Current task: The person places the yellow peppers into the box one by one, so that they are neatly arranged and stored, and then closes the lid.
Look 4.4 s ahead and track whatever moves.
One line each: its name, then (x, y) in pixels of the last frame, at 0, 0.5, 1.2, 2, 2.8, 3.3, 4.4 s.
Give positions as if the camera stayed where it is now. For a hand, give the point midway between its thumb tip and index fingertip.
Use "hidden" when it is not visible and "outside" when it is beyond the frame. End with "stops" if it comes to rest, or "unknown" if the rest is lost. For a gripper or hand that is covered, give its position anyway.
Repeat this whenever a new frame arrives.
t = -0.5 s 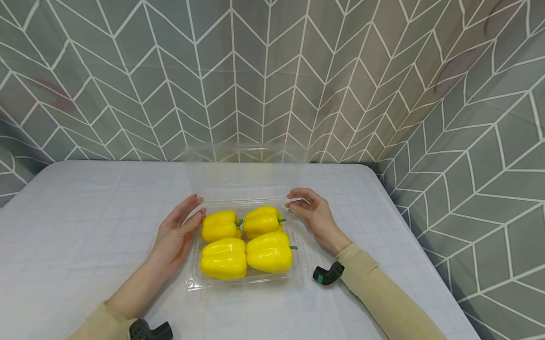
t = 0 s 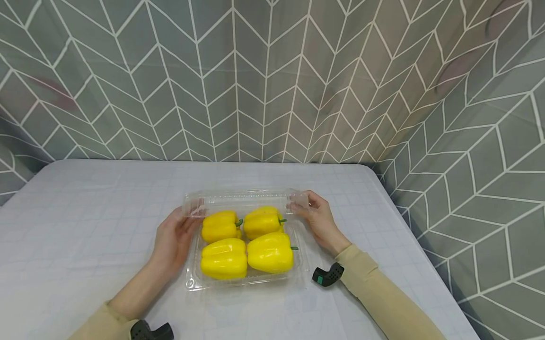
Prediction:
left hand: (189, 207) (192, 209) (186, 231) (188, 265) stops
right hand: (289, 203) (293, 209) (299, 231) (304, 249) (301, 253) (301, 255) (307, 263)

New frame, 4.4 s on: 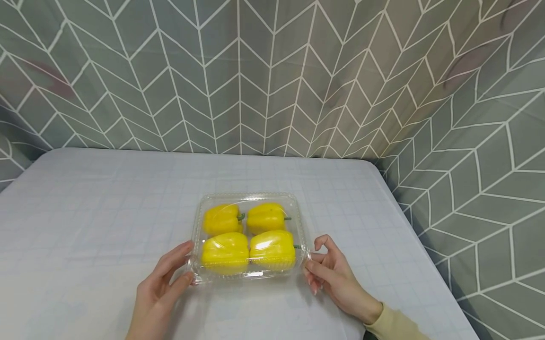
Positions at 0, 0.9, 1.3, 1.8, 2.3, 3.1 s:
right hand: (309, 260) (307, 258) (306, 258) (306, 259) (306, 259) (309, 247)

